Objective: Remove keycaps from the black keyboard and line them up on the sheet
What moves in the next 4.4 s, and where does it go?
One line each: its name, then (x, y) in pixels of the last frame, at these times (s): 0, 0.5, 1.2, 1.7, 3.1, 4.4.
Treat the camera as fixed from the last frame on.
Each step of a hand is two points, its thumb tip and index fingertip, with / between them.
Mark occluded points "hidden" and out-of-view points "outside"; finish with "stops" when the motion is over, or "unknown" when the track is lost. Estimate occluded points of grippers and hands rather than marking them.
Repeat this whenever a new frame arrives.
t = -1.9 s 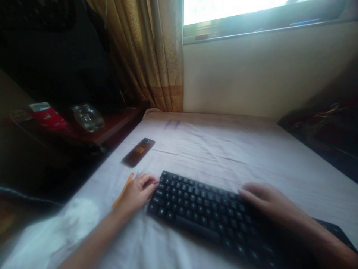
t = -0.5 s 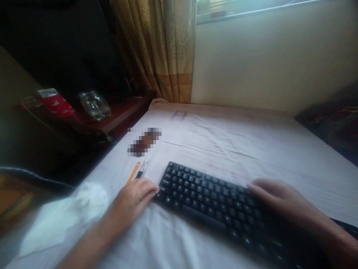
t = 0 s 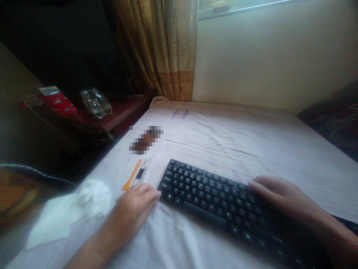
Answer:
small pale pink wipe: (159, 194) (176, 209) hidden hidden hidden (239, 232)
left hand: (156, 199)/(162, 198) (171, 213)/(176, 212) (188, 218)/(192, 220) (185, 216)/(190, 216) (226, 236)/(231, 237) (196, 217)/(202, 187)
right hand: (247, 182)/(255, 197) (247, 182)/(252, 195) (248, 182)/(254, 195) (249, 182)/(255, 194) (252, 178)/(249, 183) (247, 250)/(233, 243)

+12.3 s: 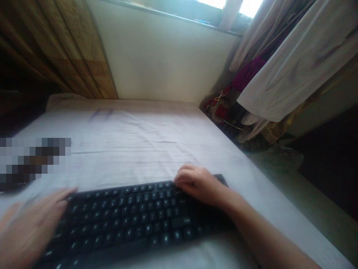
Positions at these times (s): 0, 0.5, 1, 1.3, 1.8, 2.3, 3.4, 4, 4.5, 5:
small pale pink wipe: (176, 182) (185, 181) (184, 182) (167, 210) (149, 226) (161, 235) (163, 187) (163, 185) (182, 183) (151, 189)
right hand: (179, 183)/(178, 188) (191, 183)/(187, 186) (186, 184)/(186, 182) (169, 210)/(170, 205) (158, 238)/(149, 235) (158, 242)/(151, 219) (166, 186)/(164, 190) (169, 184)/(166, 188) (186, 183)/(183, 187) (156, 188)/(153, 194)

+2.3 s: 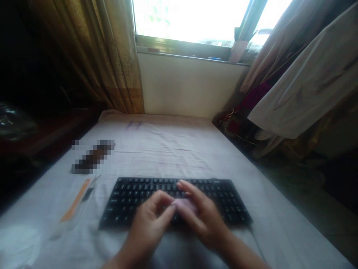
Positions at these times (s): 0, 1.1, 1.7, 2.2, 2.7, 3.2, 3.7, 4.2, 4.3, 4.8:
small pale pink wipe: (182, 205) (181, 181) (181, 179) (196, 180) (173, 181) (167, 181) (165, 180) (165, 181) (167, 181) (158, 181)
left hand: (176, 205)/(174, 209) (105, 192)/(109, 188) (106, 197)/(111, 193) unknown
right hand: (181, 207)/(176, 193) (184, 180)/(182, 183) (186, 178)/(184, 182) (199, 180)/(196, 183) (176, 181)/(174, 185) (170, 181)/(168, 185) (169, 179)/(167, 184) (168, 180)/(166, 185) (170, 180)/(168, 184) (161, 180)/(160, 186)

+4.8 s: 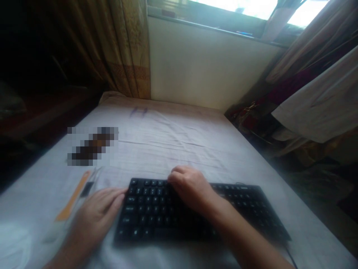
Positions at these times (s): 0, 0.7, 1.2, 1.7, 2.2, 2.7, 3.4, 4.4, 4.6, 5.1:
small pale pink wipe: (169, 180) (161, 183) (144, 183) (163, 184) (143, 183) (139, 180) (141, 183) (133, 187) (138, 190) (153, 188)
right hand: (172, 179)/(171, 185) (166, 182)/(162, 187) (149, 181)/(146, 185) (168, 182)/(163, 187) (147, 180)/(144, 183) (140, 179)/(137, 182) (143, 181)/(141, 185) (136, 190)/(132, 195) (143, 190)/(139, 195) (156, 191)/(152, 196)

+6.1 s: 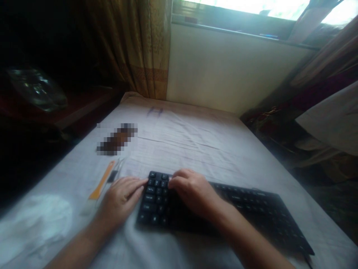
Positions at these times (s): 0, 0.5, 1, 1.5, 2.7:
small pale pink wipe: (169, 182) (191, 185) (189, 186) (214, 187) (204, 191)
left hand: (142, 188)/(148, 181) (141, 188)/(147, 181) (143, 188)/(147, 180) (144, 190)/(148, 181) (150, 186)/(150, 172)
right hand: (173, 185)/(169, 188) (195, 188)/(191, 191) (195, 188)/(191, 192) (220, 189)/(212, 190) (210, 191)/(204, 195)

